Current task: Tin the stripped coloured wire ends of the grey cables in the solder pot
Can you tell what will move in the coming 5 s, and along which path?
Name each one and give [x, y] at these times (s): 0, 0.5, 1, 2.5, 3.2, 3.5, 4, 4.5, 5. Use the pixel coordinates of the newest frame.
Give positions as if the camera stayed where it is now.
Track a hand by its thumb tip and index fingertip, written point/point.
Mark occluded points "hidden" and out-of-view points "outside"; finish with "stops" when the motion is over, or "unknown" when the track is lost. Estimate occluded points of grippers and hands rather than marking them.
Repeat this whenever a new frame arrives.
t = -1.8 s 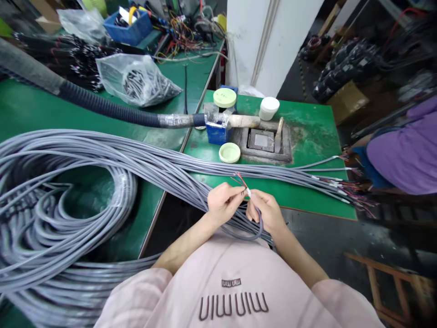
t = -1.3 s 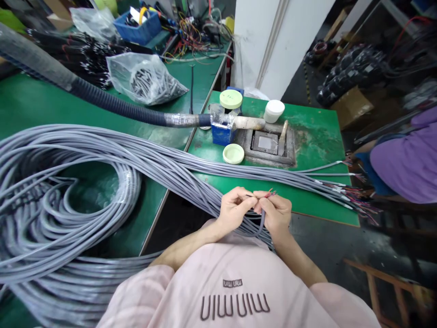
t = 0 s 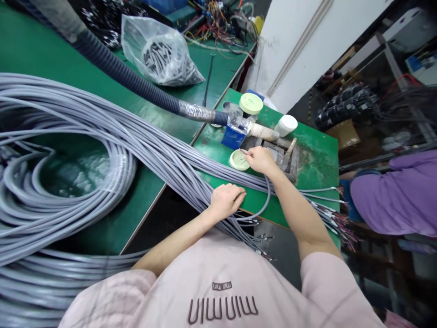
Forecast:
grey cable with stripped coloured wire ends: [268, 190] [288, 181] [283, 177] [264, 220] [258, 223] [255, 228] stops
left hand: [245, 195]/[245, 194] [244, 191]/[243, 194] [244, 190]/[242, 194] [254, 199]/[252, 188] [251, 202]/[253, 200] [253, 198]/[256, 200] [261, 213]/[260, 214] [255, 201]/[255, 201] [253, 198]/[254, 200]
right hand: [247, 156]/[246, 159] [276, 151]/[276, 156] [281, 152]/[280, 155] [257, 188]/[257, 199] [254, 203]/[249, 205] [252, 208]/[246, 211] [261, 197]/[258, 204] [268, 202]/[262, 200] [264, 209]/[254, 204]

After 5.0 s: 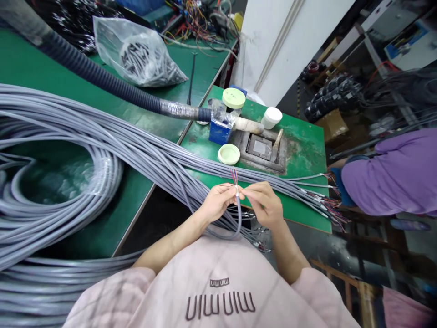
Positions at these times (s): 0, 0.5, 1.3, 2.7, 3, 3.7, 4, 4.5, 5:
grey cable with stripped coloured wire ends: [240, 214] [290, 178] [263, 160] [281, 155] [299, 165] [265, 225] [264, 225] [263, 222] [261, 220]
left hand: [238, 188]/[241, 190] [216, 178]/[219, 174] [209, 172]/[212, 172] [210, 173]/[212, 169] [211, 173]/[212, 169] [247, 192]/[249, 197] [246, 189]/[243, 198] [242, 188]/[240, 199] [240, 185]/[240, 198]
right hand: [250, 198]/[239, 194] [272, 157]/[265, 149] [239, 139]/[236, 141] [273, 133]/[270, 135] [282, 146]/[275, 143] unknown

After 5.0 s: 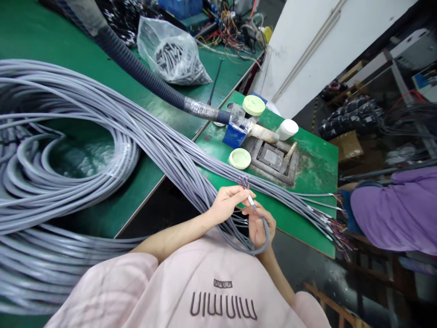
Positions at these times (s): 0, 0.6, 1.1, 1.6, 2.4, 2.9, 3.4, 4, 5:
grey cable with stripped coloured wire ends: [266, 230] [259, 236] [291, 195] hidden hidden hidden hidden hidden hidden
grey cable with stripped coloured wire ends: hidden hidden hidden [278, 205] [260, 226] [267, 229] stops
left hand: [250, 190]/[248, 204] [252, 187]/[251, 203] [265, 197]/[267, 192] [268, 202]/[265, 201] [261, 198]/[256, 202] [260, 193]/[256, 193] [263, 189]/[254, 191] [260, 188]/[257, 192] [258, 185]/[256, 186]
right hand: [257, 219]/[255, 212] [250, 227]/[250, 218] [274, 254]/[271, 245] [301, 215]/[288, 207] [257, 236]/[250, 237] [265, 213]/[254, 216] stops

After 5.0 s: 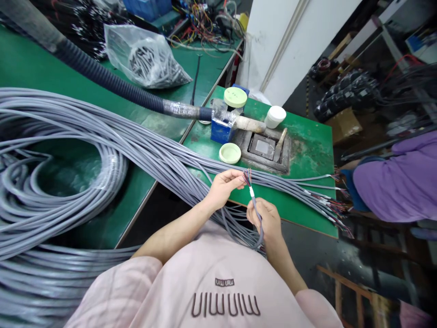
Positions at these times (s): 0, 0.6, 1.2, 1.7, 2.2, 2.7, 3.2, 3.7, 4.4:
grey cable with stripped coloured wire ends: [260, 221] [260, 223] [260, 224] [261, 234] [273, 232] [280, 231] [259, 238] [255, 237] [255, 236]
left hand: [245, 177]/[245, 178] [246, 178]/[245, 180] [250, 182]/[246, 180] [256, 192]/[250, 195] [265, 194]/[258, 192] [272, 193]/[265, 195] [253, 200]/[251, 197] [248, 197]/[246, 196] [244, 194]/[240, 194]
right hand: [256, 201]/[249, 209] [256, 201]/[248, 209] [257, 200]/[249, 208] [257, 214]/[246, 222] [271, 213]/[261, 222] [277, 212]/[266, 219] [256, 217]/[247, 222] stops

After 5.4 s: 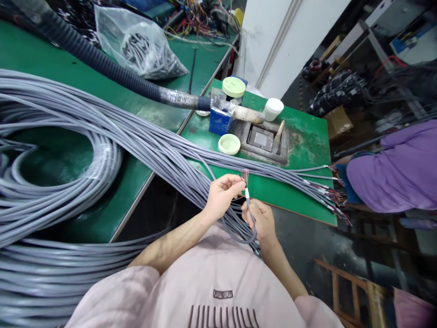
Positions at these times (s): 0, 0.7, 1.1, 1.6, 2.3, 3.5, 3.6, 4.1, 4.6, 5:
grey cable with stripped coloured wire ends: [253, 223] [259, 229] [258, 227] [261, 208] [264, 174] [281, 172] [281, 172] [267, 175] [262, 175] [279, 169]
left hand: [246, 182]/[242, 183] [255, 199]/[254, 198] [254, 190]/[250, 193] [242, 178]/[238, 182] [222, 167]/[223, 168] stops
right hand: [250, 203]/[243, 210] [257, 197]/[249, 205] [253, 190]/[248, 191] [247, 165]/[247, 176] [233, 139]/[237, 146] [269, 137]/[270, 142] [269, 137]/[270, 142] [244, 134]/[251, 143] [231, 139]/[236, 145] [259, 133]/[264, 142]

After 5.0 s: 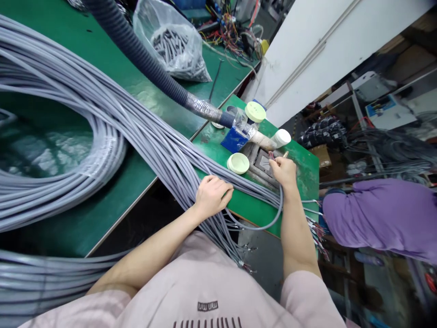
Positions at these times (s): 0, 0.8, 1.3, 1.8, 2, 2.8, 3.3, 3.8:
grey cable with stripped coloured wire ends: [281, 199] [281, 195] [274, 220] [268, 236] [265, 239] [260, 255] [254, 250] [254, 237]
left hand: [231, 189]/[232, 190] [232, 189]/[231, 190] [238, 189]/[237, 185] [246, 193]/[245, 192] [257, 208]/[258, 207] [266, 227]/[264, 235] [260, 224]/[258, 228] [252, 205]/[252, 207]
right hand: [270, 160]/[272, 169] [273, 162]/[273, 168] [260, 179]/[262, 193] [252, 201]/[246, 197] [259, 208]/[256, 191] [257, 205]/[255, 209] [256, 202]/[254, 205] [255, 215]/[250, 208]

